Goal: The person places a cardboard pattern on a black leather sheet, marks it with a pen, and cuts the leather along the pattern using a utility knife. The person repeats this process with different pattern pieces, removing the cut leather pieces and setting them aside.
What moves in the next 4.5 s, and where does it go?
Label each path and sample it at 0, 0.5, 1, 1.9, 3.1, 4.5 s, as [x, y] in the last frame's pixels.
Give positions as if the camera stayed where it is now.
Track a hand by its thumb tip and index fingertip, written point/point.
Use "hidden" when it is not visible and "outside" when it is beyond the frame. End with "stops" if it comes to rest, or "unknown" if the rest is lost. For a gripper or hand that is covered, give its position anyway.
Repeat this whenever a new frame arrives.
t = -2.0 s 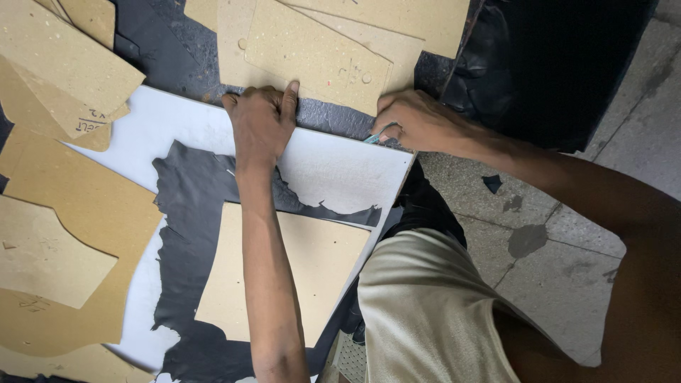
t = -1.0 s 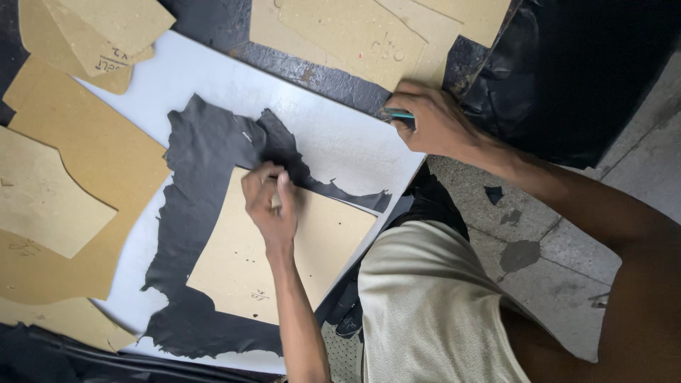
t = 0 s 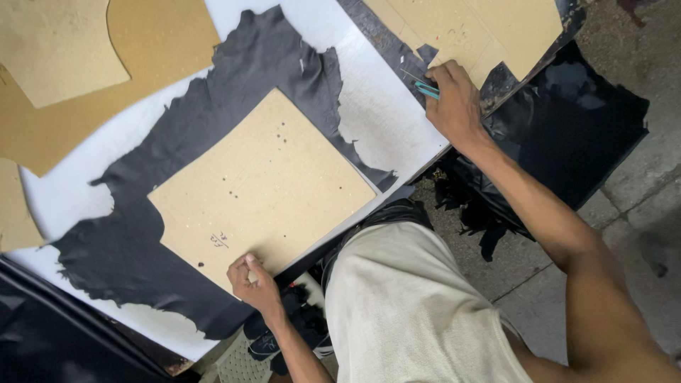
teal utility knife: [427, 89] [395, 71] [216, 201] [208, 195] [261, 140] [410, 102]
thin marking pen: [411, 74] [379, 71] [191, 203] [184, 190] [239, 138] [397, 91]
large cardboard pattern: [261, 189] [261, 189] [261, 189] [261, 189] [261, 189] [238, 199]
left hand: [249, 254]/[259, 257] [239, 229]/[220, 222] [237, 213]/[216, 199] [236, 206]/[217, 191] [286, 181]/[250, 145] [216, 208]/[160, 175]
right hand: [436, 93]/[435, 76] [404, 89]/[396, 74] [204, 197]/[200, 196] [212, 191]/[189, 190] [258, 139]/[244, 140] [406, 104]/[409, 94]

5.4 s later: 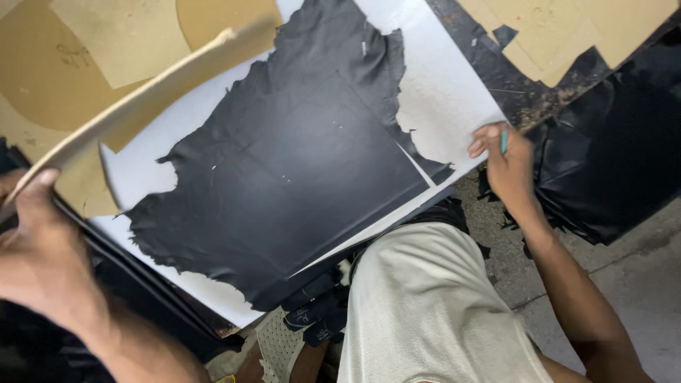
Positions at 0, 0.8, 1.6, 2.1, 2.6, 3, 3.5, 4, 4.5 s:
teal utility knife: [503, 141] [388, 167] [378, 130] [272, 98] [400, 104] [437, 137] [377, 96] [387, 103] [405, 109]
large cardboard pattern: [133, 101] hidden hidden [236, 7] [236, 7] [236, 7] hidden hidden hidden
black leather sheet: [250, 170] [250, 170] [250, 170] [250, 170] [241, 193] [247, 220] [246, 239] [254, 225] [246, 226]
large black leather panel: [314, 170] [291, 175] [257, 192] [134, 129] stops
left hand: [104, 187]/[89, 189] [338, 251]/[309, 231] [228, 253]/[222, 249] unknown
right hand: [486, 126]/[474, 136] [376, 177]/[388, 174] [359, 134]/[361, 126] [260, 88]/[274, 87] [383, 110]/[398, 113] [418, 149]/[429, 152] [359, 113]/[386, 102] [383, 97]/[387, 99] [386, 114]/[399, 126]

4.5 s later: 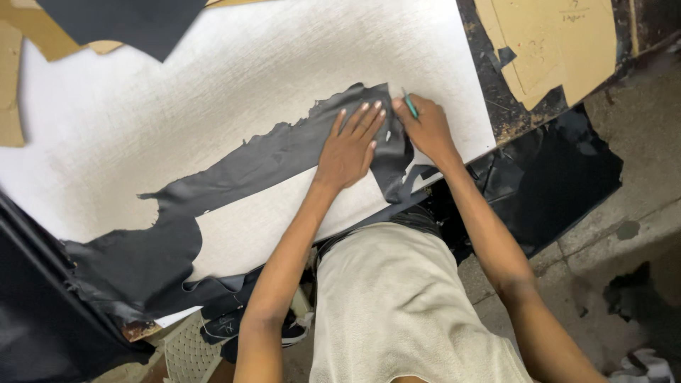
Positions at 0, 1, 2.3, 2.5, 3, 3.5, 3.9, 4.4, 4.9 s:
teal utility knife: [410, 104] [572, 50] [392, 114] [389, 113] [410, 124] [400, 126] [403, 122] [390, 134] [388, 131]
black leather sheet: [202, 197] [178, 219] stops
wide cardboard pattern with hole: hidden [553, 73] [318, 133] [318, 133] [333, 126] [331, 130] [319, 129] [318, 139] [318, 133]
left hand: [371, 144]/[378, 112] [287, 157]/[271, 131] [292, 175]/[277, 155] [294, 174]/[280, 156] [371, 136]/[374, 109] [374, 133]/[378, 103] [358, 141]/[361, 110] [288, 183]/[284, 173] [287, 177]/[281, 167]
right hand: [392, 104]/[399, 120] [520, 80]/[565, 53] [370, 118]/[372, 111] [372, 118]/[375, 110] [403, 133]/[410, 136] [390, 132]/[401, 137] [393, 132]/[397, 126] [370, 138]/[374, 128] [373, 134]/[372, 123]

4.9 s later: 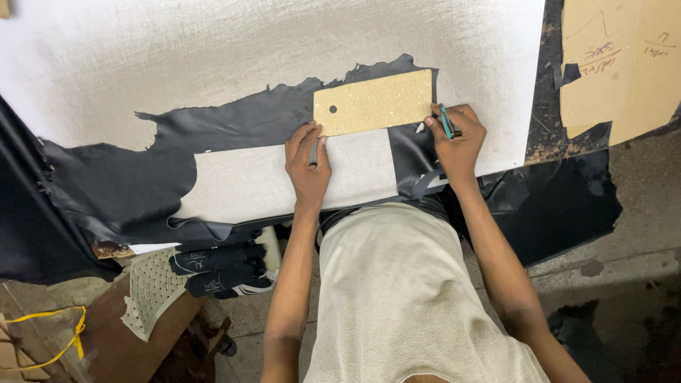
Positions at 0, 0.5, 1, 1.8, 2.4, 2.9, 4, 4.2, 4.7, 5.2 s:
teal utility knife: [446, 122] [378, 93] [336, 68] [336, 87] [467, 86] [441, 104] [504, 155] [515, 174] [479, 164] [447, 162]
wide cardboard pattern with hole: [373, 103] [376, 123] [376, 123] [376, 123] [376, 123] [376, 123] [376, 123] [382, 136] [423, 143] [547, 46]
small rectangular black leather piece: hidden hidden hidden hidden hidden hidden hidden hidden [437, 117] outside
angular black leather scrap: hidden hidden hidden hidden hidden hidden [414, 193] [415, 184] [437, 186] [442, 183]
left hand: [323, 141]/[321, 129] [403, 167]/[383, 126] [407, 171]/[393, 118] [409, 171]/[396, 120] [398, 165]/[396, 118] [397, 164]/[407, 119] [350, 137]/[400, 119] [363, 163]/[378, 115] [392, 143]/[415, 124] [392, 115]/[395, 101]
right hand: [428, 121]/[432, 110] [398, 109]/[382, 86] [348, 123]/[323, 130] [363, 98]/[335, 88] [472, 101]/[457, 77] [443, 118]/[446, 100] [452, 172]/[430, 154] [468, 168]/[455, 149] [481, 172]/[479, 163] [434, 180]/[450, 157]

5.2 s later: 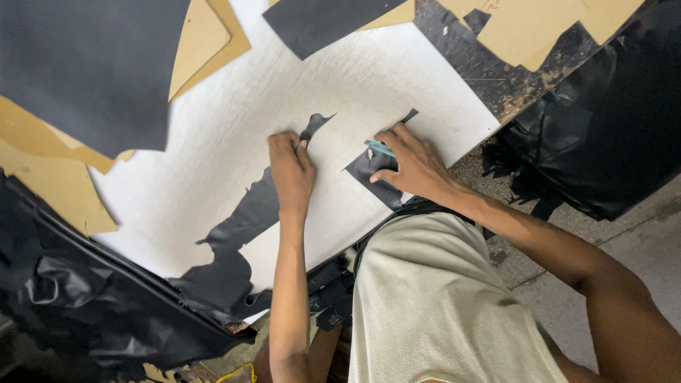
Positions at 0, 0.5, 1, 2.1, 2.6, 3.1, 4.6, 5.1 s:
teal utility knife: [381, 149] [329, 169] [253, 158] [285, 155] outside outside hidden hidden
black leather sheet: [227, 255] [227, 255] [219, 254] [242, 228] [241, 234] stops
angular black leather scrap: [375, 176] [300, 208] hidden hidden hidden hidden hidden hidden
thin black leather trimming: [313, 127] [311, 185] hidden hidden hidden hidden hidden hidden
left hand: [306, 142]/[299, 131] [306, 214]/[300, 212] [322, 345]/[320, 322] [289, 197]/[249, 172] [278, 188]/[247, 167] [239, 211]/[213, 206] [240, 213]/[213, 205] [256, 200]/[225, 196]
right hand: [378, 172]/[382, 143] [310, 177]/[309, 177] [245, 180]/[254, 158] [286, 151]/[266, 143] outside outside unknown

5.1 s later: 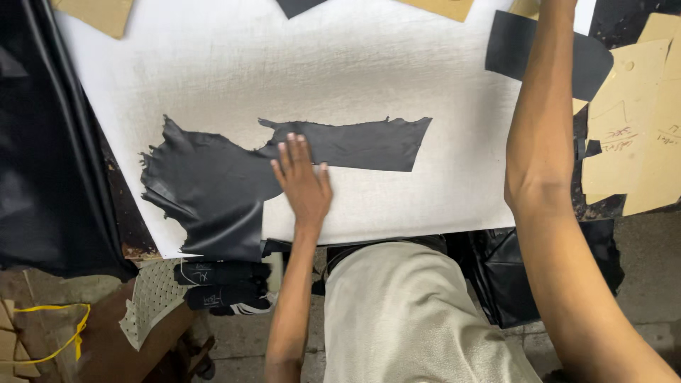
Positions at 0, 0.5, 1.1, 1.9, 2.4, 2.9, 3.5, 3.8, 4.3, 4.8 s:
teal utility knife: hidden [563, 3] [427, 172] [390, 169] [289, 117] [295, 118] [400, 164] [413, 165] [349, 214] hidden
narrow cardboard pattern with hole: hidden outside [375, 144] [336, 137] [353, 151] stops
left hand: [324, 162]/[300, 137] [316, 169]/[313, 143] [280, 161]/[272, 134] [285, 155]/[286, 139] [348, 185]/[338, 157] [351, 187]/[340, 158] [365, 192]/[369, 152] [379, 195]/[391, 157] [338, 144]/[375, 147] [337, 142]/[376, 143]

